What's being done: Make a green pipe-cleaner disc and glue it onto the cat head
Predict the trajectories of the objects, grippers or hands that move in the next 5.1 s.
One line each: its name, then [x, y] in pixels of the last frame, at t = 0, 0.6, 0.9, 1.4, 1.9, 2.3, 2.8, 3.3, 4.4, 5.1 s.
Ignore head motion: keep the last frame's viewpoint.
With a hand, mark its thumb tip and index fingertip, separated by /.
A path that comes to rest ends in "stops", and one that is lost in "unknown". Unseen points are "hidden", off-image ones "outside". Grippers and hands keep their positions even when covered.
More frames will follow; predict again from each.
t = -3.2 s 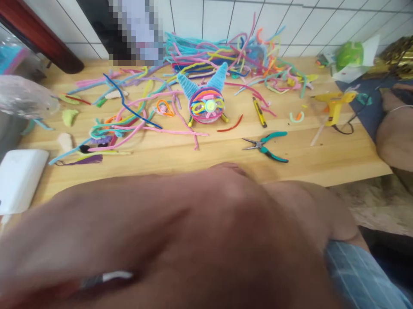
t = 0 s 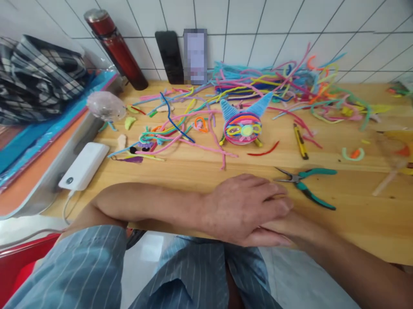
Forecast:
left hand: [292, 247]/[290, 209] [231, 136]/[226, 112] [230, 148]/[224, 114] [243, 142]/[238, 124] [241, 142]/[240, 120] [239, 143]/[239, 116] [239, 142]/[240, 119] stops
right hand: [243, 227]/[256, 193] [270, 139]/[282, 120] [249, 151]/[264, 121] [245, 144]/[254, 124] [245, 143]/[253, 124] [245, 144]/[256, 122] [246, 142]/[256, 122] [246, 142]/[256, 122] [245, 143]/[256, 123] [258, 149]/[256, 141]

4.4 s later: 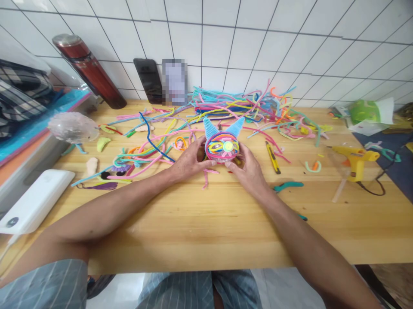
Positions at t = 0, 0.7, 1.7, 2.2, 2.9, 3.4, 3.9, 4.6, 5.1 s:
yellow utility knife: [272, 157] [272, 157] [265, 168] [232, 172] [230, 165] [233, 167] [238, 167] stops
left hand: [220, 165]/[217, 139] [221, 164]/[218, 141] [222, 163]/[220, 139] [221, 163]/[220, 140] [221, 162]/[219, 140] [215, 159]/[208, 133] [257, 261]/[262, 223] [217, 161]/[214, 137] [218, 160]/[213, 142]
right hand: [225, 162]/[233, 142] [237, 166]/[236, 157] [276, 178]/[270, 178] [244, 171]/[237, 171] [235, 168]/[234, 165] [243, 163]/[243, 161] [190, 193]/[189, 188] [227, 162]/[232, 140] [224, 159]/[231, 138]

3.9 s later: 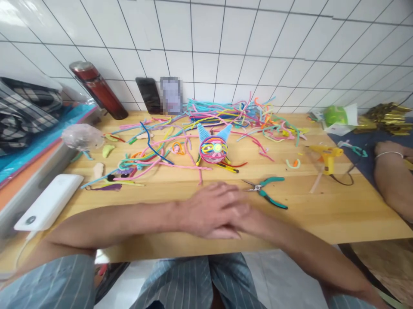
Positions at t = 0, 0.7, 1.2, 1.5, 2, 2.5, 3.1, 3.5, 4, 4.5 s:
left hand: [240, 237]/[243, 207] [209, 162]/[206, 142] [210, 161]/[205, 146] [211, 163]/[206, 143] [211, 162]/[207, 145] [212, 164]/[208, 143] [194, 143]/[191, 157] [198, 146]/[192, 165] [197, 155]/[187, 170] [200, 160]/[186, 172]
right hand: [186, 189]/[186, 186] [218, 163]/[222, 144] [216, 161]/[221, 142] [219, 164]/[225, 143] [222, 167]/[225, 156] [223, 167]/[228, 148] [244, 156]/[237, 146] [244, 154]/[241, 143] [237, 158]/[234, 149] [237, 158]/[234, 147]

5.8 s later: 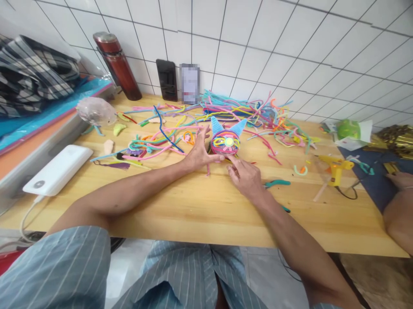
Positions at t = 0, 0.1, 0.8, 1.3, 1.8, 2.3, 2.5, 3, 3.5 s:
left hand: [226, 160]/[212, 124] [226, 159]/[212, 124] [227, 158]/[219, 128] [227, 158]/[219, 130] stops

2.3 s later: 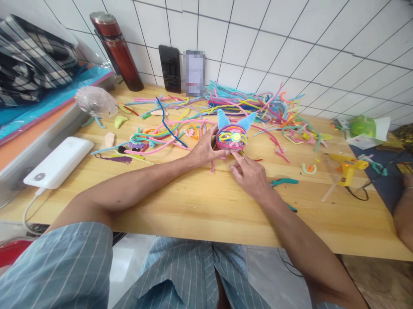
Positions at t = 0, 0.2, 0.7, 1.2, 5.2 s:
right hand: [233, 165]/[230, 151] [232, 165]/[229, 151] [233, 166]/[230, 151] [234, 165]/[230, 149] [239, 161]/[237, 156]

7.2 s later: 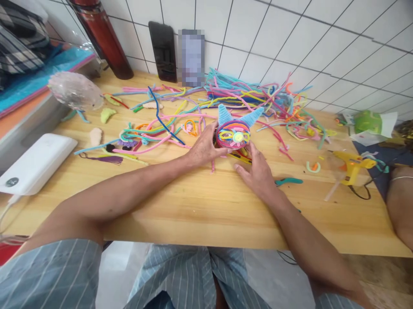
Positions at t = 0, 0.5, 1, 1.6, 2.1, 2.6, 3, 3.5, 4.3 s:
right hand: [236, 165]/[247, 139] [243, 159]/[256, 136] [242, 159]/[255, 136] [252, 154]/[259, 141] [238, 160]/[248, 136] [237, 161]/[245, 137] [236, 160]/[246, 136] [241, 157]/[241, 156] [240, 156]/[240, 156]

